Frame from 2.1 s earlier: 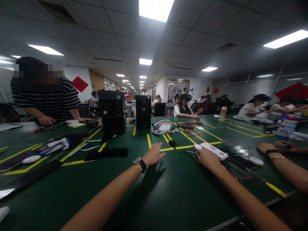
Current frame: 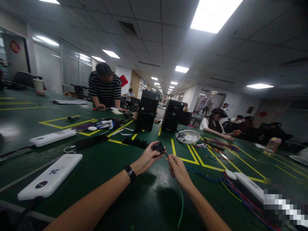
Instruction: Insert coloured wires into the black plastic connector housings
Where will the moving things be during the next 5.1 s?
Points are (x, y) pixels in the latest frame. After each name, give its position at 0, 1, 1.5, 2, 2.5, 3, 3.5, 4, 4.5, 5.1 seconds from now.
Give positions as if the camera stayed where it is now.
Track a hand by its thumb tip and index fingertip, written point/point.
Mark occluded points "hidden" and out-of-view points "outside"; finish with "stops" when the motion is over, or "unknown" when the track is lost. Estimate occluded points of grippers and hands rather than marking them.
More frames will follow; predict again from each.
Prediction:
black connector housing: (158, 148) (159, 151) (161, 148) (164, 151) (163, 151) (163, 152) (159, 155) stops
green wire: (182, 202) (187, 189) (173, 166) (193, 188) (195, 198) (194, 193) (189, 192) (186, 187) (184, 189) (183, 191)
left hand: (160, 154)/(159, 142) (159, 151)/(159, 143) (160, 148)/(161, 140) (164, 151)/(165, 141) (168, 156)/(165, 145) (169, 157)/(163, 146) (158, 144)/(163, 147) (157, 147)/(160, 143) (158, 149)/(157, 142) (156, 147)/(156, 140)
right hand: (168, 157)/(167, 161) (181, 153)/(178, 154) (168, 161)/(170, 164) (168, 161)/(169, 164) (165, 163)/(166, 165) (165, 162)/(162, 168) (161, 164)/(158, 172) (162, 164)/(160, 174) (159, 166)/(157, 176) (161, 164)/(158, 173)

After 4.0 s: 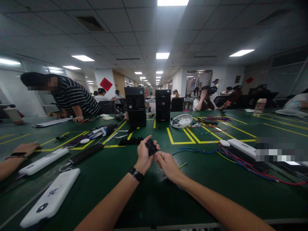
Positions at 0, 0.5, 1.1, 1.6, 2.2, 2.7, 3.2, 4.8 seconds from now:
black connector housing: (151, 147) (153, 148) (152, 147) (149, 146) (146, 147) (156, 147) (154, 140) hidden
row of black connector housings: (131, 141) (131, 141) (131, 141) (131, 141) (131, 141) (131, 141) (141, 141) hidden
green wire: (181, 166) (181, 169) (179, 170) (180, 167) (170, 146) hidden hidden (181, 134)
left hand: (148, 140)/(151, 135) (150, 141)/(149, 135) (147, 140)/(146, 133) (146, 139)/(145, 133) (144, 141)/(144, 137) (150, 137)/(153, 142) (133, 140)/(133, 134) (182, 133)/(180, 129)
right hand: (156, 153)/(156, 162) (154, 156)/(155, 165) (155, 154)/(154, 163) (155, 153)/(155, 161) (164, 145)/(162, 151) (157, 152)/(158, 144) (154, 143)/(155, 139) (174, 124)/(173, 127)

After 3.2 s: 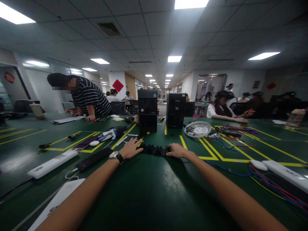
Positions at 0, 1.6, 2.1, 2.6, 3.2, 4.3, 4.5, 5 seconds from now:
row of black connector housings: (154, 151) hidden (200, 154) stops
black connector housing: hidden hidden (177, 151) (177, 151) (177, 151) (177, 148) (177, 150) (167, 163)
green wire: hidden (210, 154) (111, 190) (112, 180) (114, 170) stops
blue wire: hidden hidden hidden (265, 179) (239, 161) (245, 218) (246, 221) (197, 169)
left hand: (144, 149)/(144, 141) (211, 152)/(204, 144) (128, 163)/(128, 159) (142, 163)/(141, 154) (243, 175)/(235, 164) (179, 148)/(175, 142) (181, 154)/(177, 148) (177, 168)/(166, 153)
right hand: (167, 155)/(168, 150) (199, 138)/(197, 140) unknown

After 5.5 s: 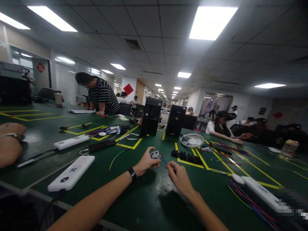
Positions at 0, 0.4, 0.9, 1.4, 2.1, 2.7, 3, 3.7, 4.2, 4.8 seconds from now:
black connector housing: (155, 155) (157, 156) (158, 157) (157, 156) (158, 157) (156, 154) (156, 155) (159, 160) (160, 159) (147, 153)
blue wire: (166, 162) (165, 165) (166, 165) (166, 164) (165, 168) (162, 167) (163, 167) (167, 165) (203, 205) (199, 202)
left hand: (162, 162)/(157, 151) (164, 165)/(160, 149) (163, 165)/(160, 149) (162, 160)/(161, 151) (162, 156)/(160, 152) (162, 155)/(159, 149) (163, 156)/(159, 148) (158, 149)/(162, 150) (160, 150)/(160, 145) (147, 145)/(148, 143)
right hand: (168, 166)/(167, 169) (167, 168)/(165, 170) (168, 167)/(166, 168) (168, 168)/(166, 170) (167, 170)/(165, 172) (163, 172)/(161, 175) (163, 170)/(160, 173) (166, 163)/(163, 170) (166, 163)/(165, 169) (165, 169)/(164, 176)

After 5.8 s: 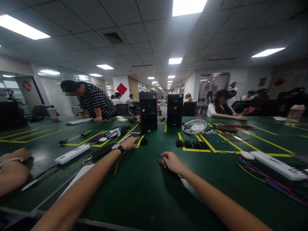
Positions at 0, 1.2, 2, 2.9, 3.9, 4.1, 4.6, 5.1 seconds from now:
black connector housing: (179, 144) (179, 144) (181, 145) (168, 155) (167, 153) (166, 153) (163, 151) (167, 152)
blue wire: (164, 163) (130, 167) stops
yellow wire: (228, 152) (228, 152) (218, 146) (187, 155) (174, 157) (173, 158) (171, 160) (172, 156)
right hand: (163, 158)/(159, 156) (244, 171)/(247, 171) (219, 145)/(220, 146) (188, 155)/(186, 158) (175, 158)/(174, 165) (174, 159)/(172, 166) (171, 161)/(170, 169) (173, 158)/(171, 166)

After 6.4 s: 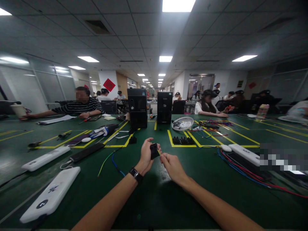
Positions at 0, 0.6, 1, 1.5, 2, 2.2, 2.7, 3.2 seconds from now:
black connector housing: (154, 151) (154, 150) (154, 150) (154, 149) (149, 152) (149, 144) (150, 138) (147, 139)
yellow wire: (159, 153) (157, 154) (160, 153) (160, 151) (164, 151) (161, 153) (156, 142) hidden
left hand: (154, 144)/(153, 139) (153, 144)/(152, 139) (153, 142)/(151, 137) (152, 141)/(150, 136) (149, 138)/(151, 143) (150, 134)/(151, 138) (140, 137)/(140, 136) (133, 142)/(138, 136)
right hand: (162, 155)/(163, 164) (159, 156)/(159, 165) (162, 154)/(161, 163) (162, 154)/(162, 162) (165, 151)/(164, 159) (163, 154)/(162, 162) (158, 145)/(158, 146) (147, 139)/(147, 137)

